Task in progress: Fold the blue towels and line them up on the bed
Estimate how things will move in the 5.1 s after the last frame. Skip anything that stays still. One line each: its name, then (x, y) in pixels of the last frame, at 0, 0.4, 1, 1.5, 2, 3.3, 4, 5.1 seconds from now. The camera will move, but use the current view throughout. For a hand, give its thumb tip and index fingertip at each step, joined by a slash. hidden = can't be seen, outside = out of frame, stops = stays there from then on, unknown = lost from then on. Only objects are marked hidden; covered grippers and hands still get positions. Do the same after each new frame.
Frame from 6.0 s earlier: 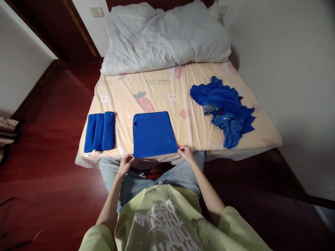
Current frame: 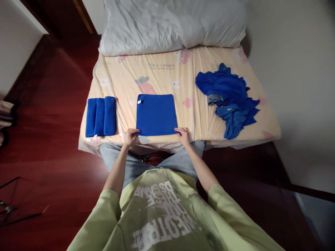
left hand: (136, 135)/(140, 132) (136, 133)/(140, 131) (139, 135)/(142, 135) (138, 133)/(141, 132) (138, 130)/(139, 131) (137, 126)/(136, 126) (137, 124)/(136, 126) (139, 135)/(142, 127)
right hand: (179, 134)/(173, 130) (179, 133)/(174, 130) (175, 133)/(170, 133) (177, 131)/(172, 132) (178, 131)/(175, 129) (174, 123)/(176, 126) (175, 123)/(179, 127) (176, 132)/(171, 126)

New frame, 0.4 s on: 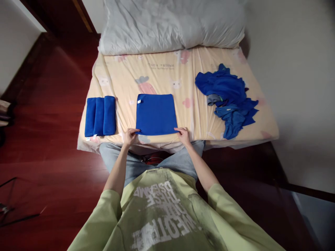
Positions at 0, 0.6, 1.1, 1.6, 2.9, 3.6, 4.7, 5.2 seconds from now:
left hand: (136, 133)/(139, 131) (138, 135)/(141, 135) (138, 133)/(141, 132) (138, 130)/(139, 130) (137, 125)/(136, 126) (137, 124)/(135, 125) (138, 134)/(142, 126) (138, 130)/(143, 125)
right hand: (179, 132)/(173, 130) (175, 133)/(170, 133) (176, 131)/(172, 131) (177, 131)/(175, 129) (174, 123)/(176, 126) (175, 122)/(178, 127) (176, 132)/(170, 126) (176, 128)/(169, 125)

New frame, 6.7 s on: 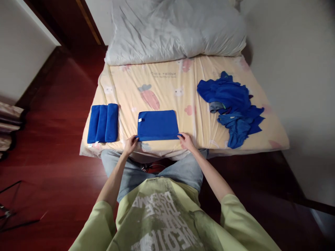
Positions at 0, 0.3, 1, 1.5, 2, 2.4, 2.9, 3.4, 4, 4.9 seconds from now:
left hand: (138, 138)/(139, 137) (138, 136)/(139, 136) (139, 136)/(138, 140) (139, 137)/(139, 137) (139, 136)/(139, 136) (140, 140)/(143, 135) (140, 142)/(146, 136) (137, 146)/(143, 141) (139, 138)/(140, 137) (138, 133)/(138, 134)
right hand: (178, 136)/(176, 134) (177, 133)/(177, 133) (176, 131)/(179, 134) (177, 131)/(178, 132) (177, 130)/(178, 132) (178, 136)/(172, 133) (180, 139)/(172, 134) (181, 143)/(173, 139) (178, 137)/(176, 134) (176, 131)/(178, 134)

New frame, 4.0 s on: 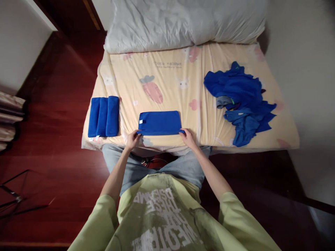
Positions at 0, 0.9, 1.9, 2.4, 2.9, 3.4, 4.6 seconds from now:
left hand: (141, 133)/(141, 132) (140, 128)/(139, 128) (139, 128)/(138, 128) (142, 135)/(146, 130) (141, 133)/(144, 127) (140, 127)/(141, 125) (139, 117)/(139, 119)
right hand: (180, 133)/(179, 130) (179, 127)/(181, 130) (178, 128)/(180, 130) (180, 135)/(172, 129) (181, 133)/(173, 127) (178, 127)/(178, 124) (179, 117)/(179, 119)

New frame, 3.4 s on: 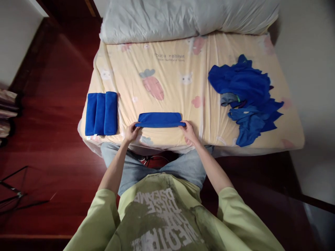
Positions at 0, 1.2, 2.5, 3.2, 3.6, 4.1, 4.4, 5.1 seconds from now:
blue towel: (160, 120) (160, 118) (155, 116) (120, 116) (121, 113) (121, 116) (121, 114) (119, 116)
left hand: (140, 126)/(140, 123) (139, 114)/(138, 116) (135, 126)/(137, 122) (119, 139)/(125, 136) (119, 136)/(124, 134) (120, 136)/(123, 133) (121, 137)/(123, 133) (127, 156)/(129, 147)
right hand: (180, 125)/(179, 123) (180, 115)/(181, 116) (175, 107)/(172, 106) (118, 97)/(118, 99) (120, 95)/(119, 96) (120, 101)/(115, 98) (112, 112)/(113, 101) (143, 148)/(138, 142)

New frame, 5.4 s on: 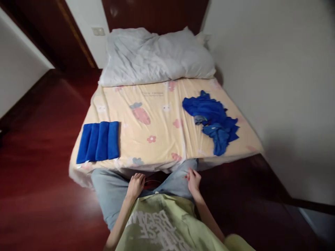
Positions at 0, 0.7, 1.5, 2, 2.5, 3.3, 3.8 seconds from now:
blue towel: hidden hidden (208, 109) hidden hidden (156, 145) (158, 147)
left hand: (144, 177)/(146, 177) (149, 180)/(152, 180) (150, 182)/(154, 181) (152, 187)/(155, 185) (150, 183)/(154, 181) (143, 180)/(147, 178) (144, 191)/(146, 190)
right hand: (189, 168)/(190, 176) (186, 162)/(185, 163) (207, 117)/(207, 115) unknown

